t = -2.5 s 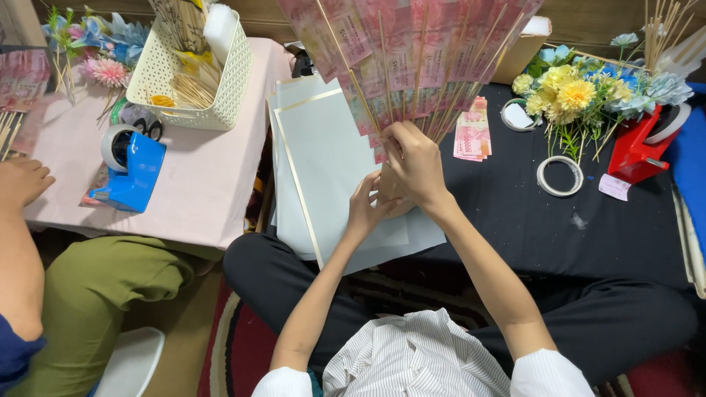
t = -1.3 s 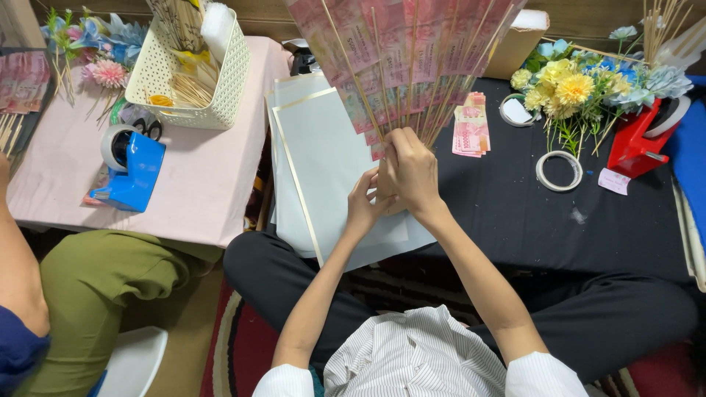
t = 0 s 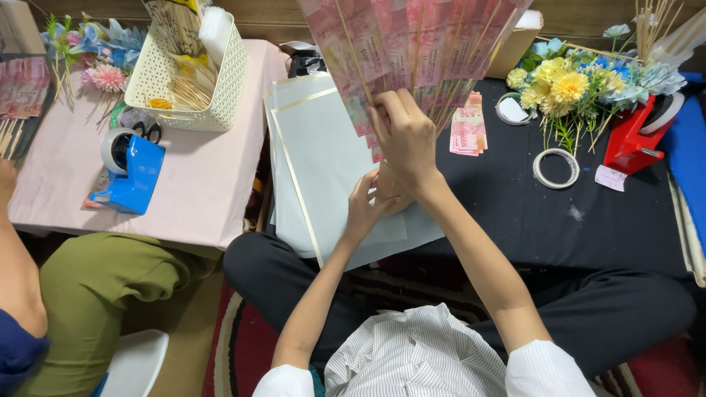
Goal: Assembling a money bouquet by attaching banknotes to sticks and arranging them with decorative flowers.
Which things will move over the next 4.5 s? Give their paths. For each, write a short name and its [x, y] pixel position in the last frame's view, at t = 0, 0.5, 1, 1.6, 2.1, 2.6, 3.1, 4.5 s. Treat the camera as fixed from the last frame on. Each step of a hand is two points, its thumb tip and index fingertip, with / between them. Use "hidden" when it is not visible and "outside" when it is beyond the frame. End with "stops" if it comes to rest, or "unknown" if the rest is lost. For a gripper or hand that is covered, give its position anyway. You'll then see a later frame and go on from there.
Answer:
right hand: [371, 103]/[376, 108] [367, 103]/[372, 111] [365, 110]/[371, 118] [369, 117]/[374, 123] [369, 119]/[375, 125] [371, 121]/[377, 124] [376, 125]/[378, 122] [370, 94]/[372, 91]

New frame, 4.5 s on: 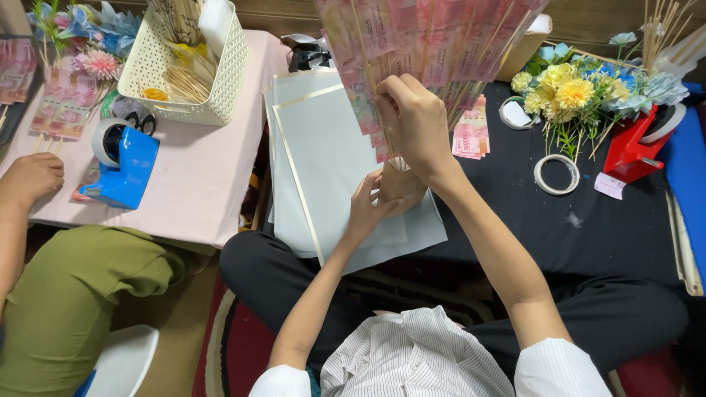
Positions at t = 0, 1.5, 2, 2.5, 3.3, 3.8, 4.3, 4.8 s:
fan-shaped pink money bouquet with cardboard base: [417, 71] [458, 76] [456, 76] [455, 80] [454, 81] [452, 84] stops
left hand: [401, 205]/[390, 171] [435, 214]/[422, 179] stops
right hand: [380, 98]/[382, 96] [406, 102]/[411, 102] [409, 109]/[412, 112] [409, 118]/[412, 122] [416, 122]/[417, 129] [415, 126]/[418, 133] [415, 128]/[418, 137] [416, 134]/[419, 140]

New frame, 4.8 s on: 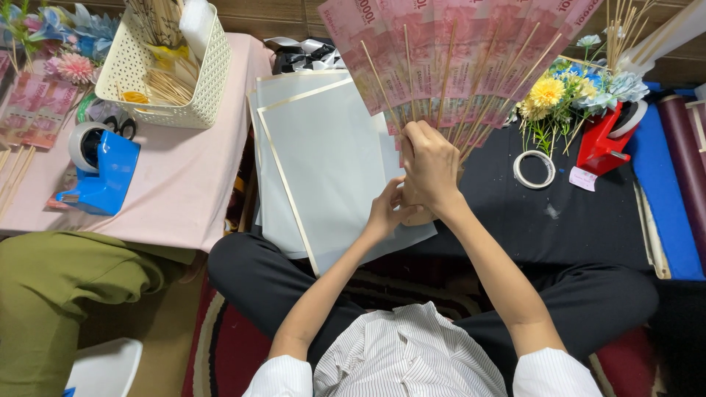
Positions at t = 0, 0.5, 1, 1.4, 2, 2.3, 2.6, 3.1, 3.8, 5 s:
right hand: [405, 135]/[408, 141] [398, 133]/[403, 137] [401, 136]/[404, 139] [405, 131]/[406, 131] [395, 109]/[396, 105] [394, 110]/[394, 111] [388, 115]/[387, 118] [392, 112]/[390, 114] [393, 109]/[393, 112] [399, 115]/[403, 120]

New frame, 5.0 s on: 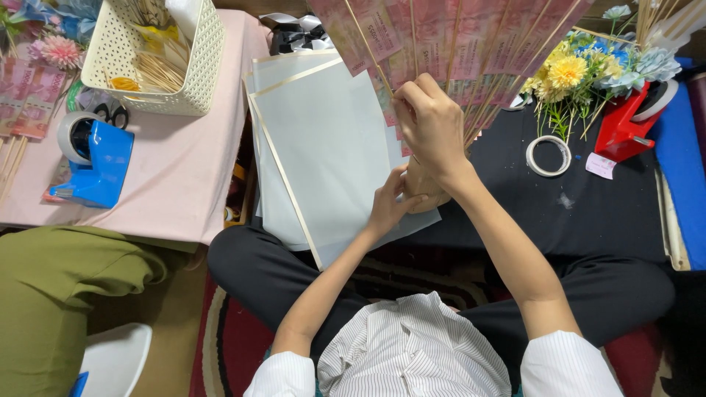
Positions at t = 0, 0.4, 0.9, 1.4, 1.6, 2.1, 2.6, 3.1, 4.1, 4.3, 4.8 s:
fan-shaped pink money bouquet with cardboard base: [439, 64] [437, 66] [437, 69] [435, 72] [433, 73] [431, 75] [430, 74] [428, 72] stops
right hand: [399, 99]/[403, 104] [399, 106]/[402, 113] [401, 113]/[404, 119] [407, 119]/[408, 127] [407, 122]/[410, 128] [409, 127]/[410, 133] [402, 124]/[407, 124] [395, 114]/[400, 118] [405, 123]/[410, 126] stops

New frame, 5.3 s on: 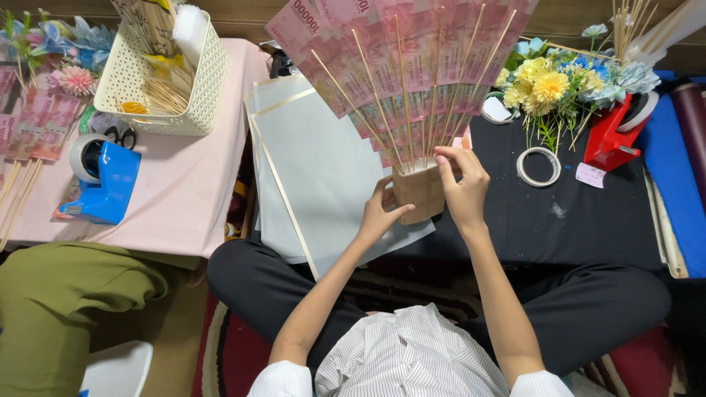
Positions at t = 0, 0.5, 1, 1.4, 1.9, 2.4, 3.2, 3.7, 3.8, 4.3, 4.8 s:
fan-shaped pink money bouquet with cardboard base: [407, 92] [405, 91] [404, 90] [405, 91] [401, 88] [382, 77] [381, 81] [384, 78] stops
left hand: [417, 207]/[395, 178] [411, 207]/[392, 178] [408, 206]/[392, 181] [409, 207]/[393, 180] [413, 205]/[391, 176] [386, 199]/[369, 167] [390, 192]/[366, 160] stops
right hand: [439, 157]/[435, 150] [395, 168]/[396, 163] [384, 148]/[389, 154] [386, 149]/[390, 156] [434, 146]/[435, 146] [420, 142]/[422, 138] [416, 144]/[420, 142] [421, 142]/[424, 143] [427, 140]/[430, 141] [433, 134]/[436, 135] [445, 119]/[451, 126]

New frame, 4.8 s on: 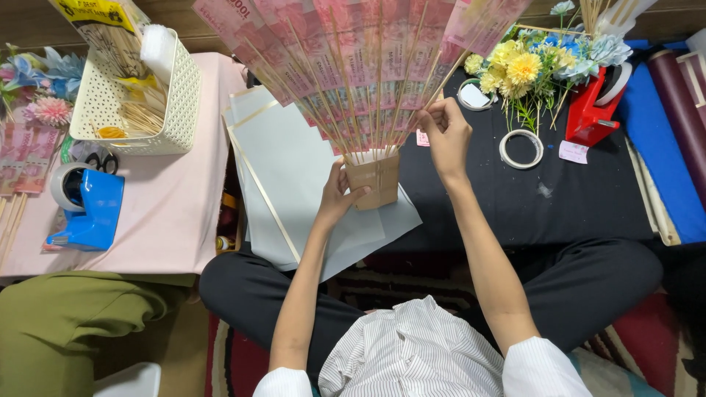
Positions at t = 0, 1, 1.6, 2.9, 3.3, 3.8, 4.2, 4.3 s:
right hand: [418, 109]/[425, 115] [419, 106]/[425, 111] [419, 110]/[424, 114] [409, 125]/[413, 131] [408, 129]/[411, 133] stops

